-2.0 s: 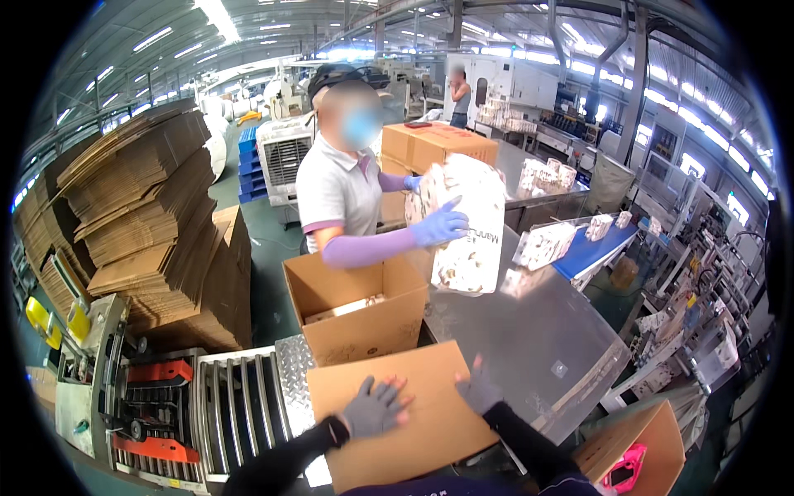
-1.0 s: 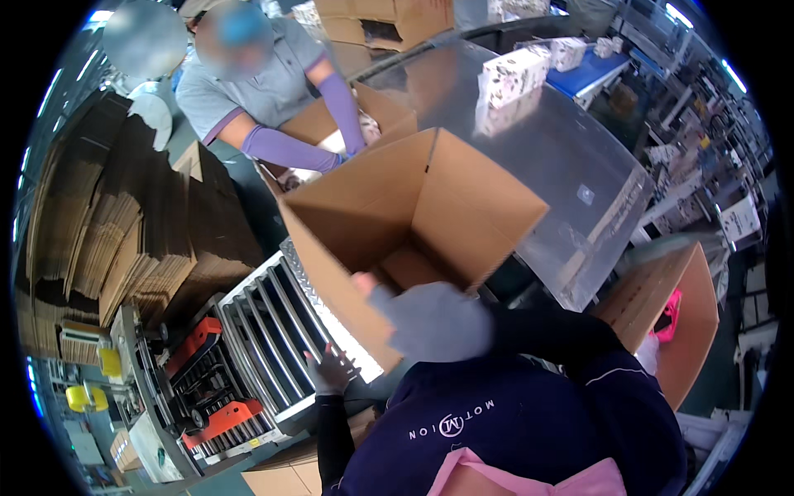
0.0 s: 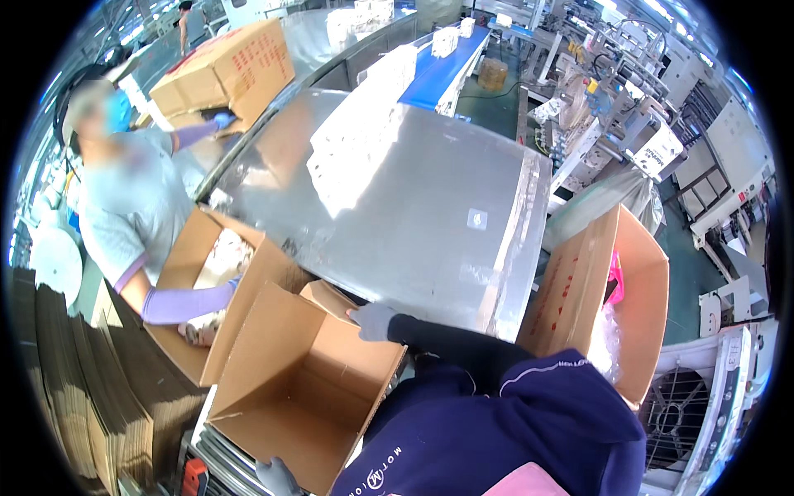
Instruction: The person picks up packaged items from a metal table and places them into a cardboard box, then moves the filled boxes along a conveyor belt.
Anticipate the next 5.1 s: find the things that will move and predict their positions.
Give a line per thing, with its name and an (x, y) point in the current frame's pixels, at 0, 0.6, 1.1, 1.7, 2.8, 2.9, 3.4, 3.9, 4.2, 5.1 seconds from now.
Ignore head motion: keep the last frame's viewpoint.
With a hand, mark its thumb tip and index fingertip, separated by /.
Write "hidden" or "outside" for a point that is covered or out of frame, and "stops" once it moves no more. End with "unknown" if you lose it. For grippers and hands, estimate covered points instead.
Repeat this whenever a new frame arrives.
open cardboard box: (304, 384) (308, 378) (309, 367) (311, 365) (312, 368) (311, 366) (312, 369) (315, 364) (313, 376) (310, 361)
floral tissue pack: (444, 41) (444, 41) (444, 41) (444, 41) (444, 41) (444, 41) (444, 41) (444, 41) (444, 41) (355, 131)
left hand: (273, 451)/(273, 446) (277, 459)/(256, 462) (266, 434)/(243, 435) (279, 430)/(251, 433) (279, 423)/(255, 434) (278, 423)/(256, 434) (279, 433)/(256, 436) (287, 429)/(257, 430) (290, 437)/(259, 439) (360, 218)/(342, 172)
right hand: (366, 326)/(359, 315) (606, 234)/(619, 224) (589, 328)/(592, 332) (589, 327)/(594, 333) (473, 247)/(478, 239) (474, 246)/(481, 237) (533, 107)/(547, 86) (456, 217)/(449, 196) (413, 196)/(402, 177) (381, 181)/(367, 156)

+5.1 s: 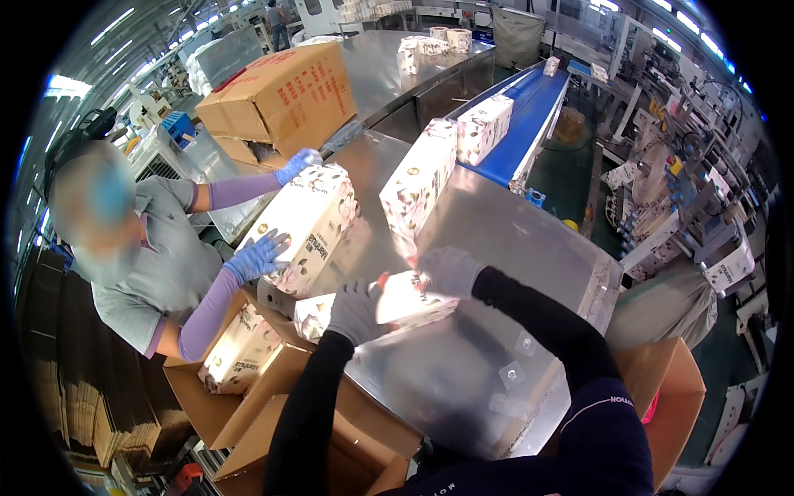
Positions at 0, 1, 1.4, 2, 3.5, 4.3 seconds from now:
floral tissue pack: (378, 305) (422, 355) hidden (352, 479) hidden hidden
floral tissue pack: (419, 177) (394, 250) (421, 271) (297, 473) hidden hidden
floral tissue pack: (484, 128) (484, 128) (484, 128) (484, 128) (472, 329) (415, 333)
floral tissue pack: (551, 66) (551, 66) (551, 66) (551, 66) (551, 66) (439, 175)
left hand: (394, 329)/(383, 274) (394, 335)/(398, 300) outside/(268, 491) (373, 490)/(358, 473) (434, 353)/(402, 307) (432, 379)/(413, 333)
right hand: (426, 290)/(416, 253) (437, 272)/(431, 230) (439, 279)/(445, 270) (334, 452)/(309, 437) (435, 380)/(461, 351) (448, 182)/(433, 164)

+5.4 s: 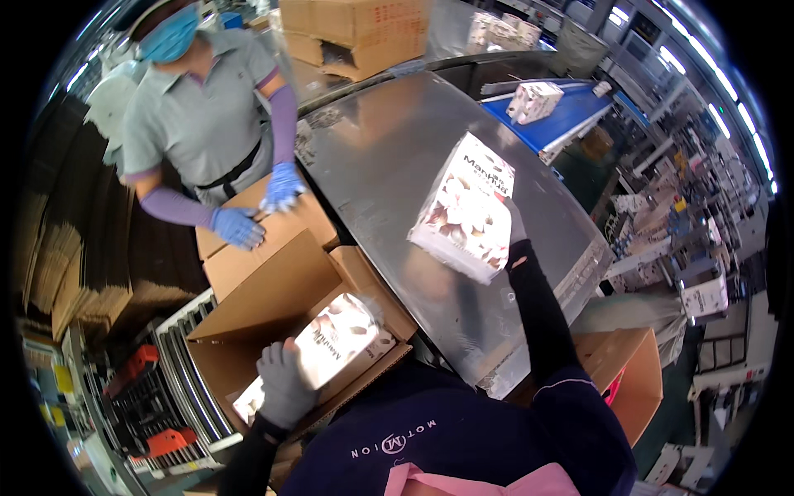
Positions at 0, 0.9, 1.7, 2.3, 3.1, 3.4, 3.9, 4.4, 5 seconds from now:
floral tissue pack: (316, 353) (352, 359) (342, 375) (339, 376) (374, 356) stops
floral tissue pack: (466, 208) (317, 328) (317, 328) (313, 332) (319, 333) (315, 335) (321, 319) (321, 319) hidden
floral tissue pack: (533, 102) (533, 102) (533, 102) (533, 102) (533, 102) (498, 121) (499, 161) (492, 213) (512, 203)
floral tissue pack: (602, 88) (602, 88) (602, 88) (602, 88) (602, 88) (602, 88) (602, 88) (602, 88) (515, 124)
left hand: (322, 377)/(302, 344) (347, 396)/(337, 342) (363, 387)/(359, 337) (360, 393)/(354, 344) (300, 356)/(292, 347) (304, 352)/(285, 341) (377, 306)/(370, 285) (459, 268)/(469, 218) (458, 274)/(464, 228)
right hand: (496, 195)/(481, 187) (373, 306)/(371, 285) (500, 268)/(504, 264) (343, 319)/(345, 312) (502, 211)/(502, 197) (463, 126)/(463, 110) (454, 200)/(476, 170) (503, 247)/(520, 231) (437, 136)/(446, 121)

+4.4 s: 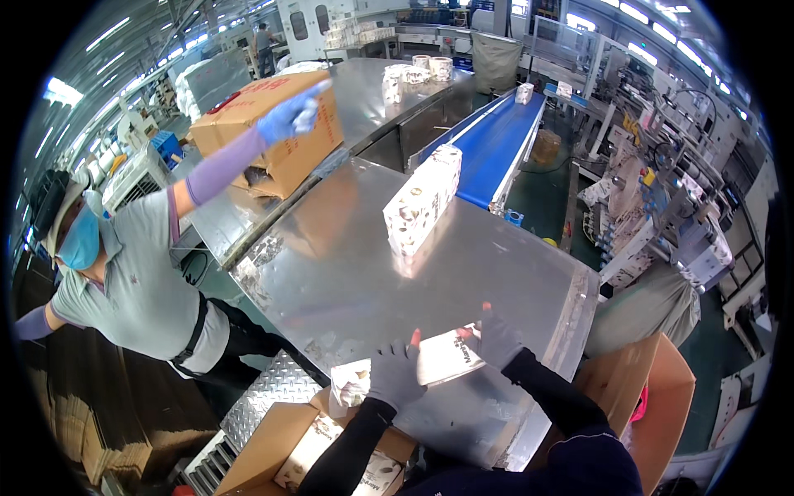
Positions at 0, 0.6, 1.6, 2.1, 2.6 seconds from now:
floral tissue pack: (409, 366) (407, 374) (316, 453) hidden hidden
floral tissue pack: (422, 201) (418, 215) (426, 334) (358, 424) (307, 482)
left hand: (422, 380)/(413, 331) (422, 386)/(412, 342) (311, 491)/(272, 469) outside/(291, 489) outside
right hand: (460, 341)/(474, 315) (362, 239)/(366, 218) (462, 380)/(478, 327) (296, 447)/(286, 436) (323, 445)/(315, 423)

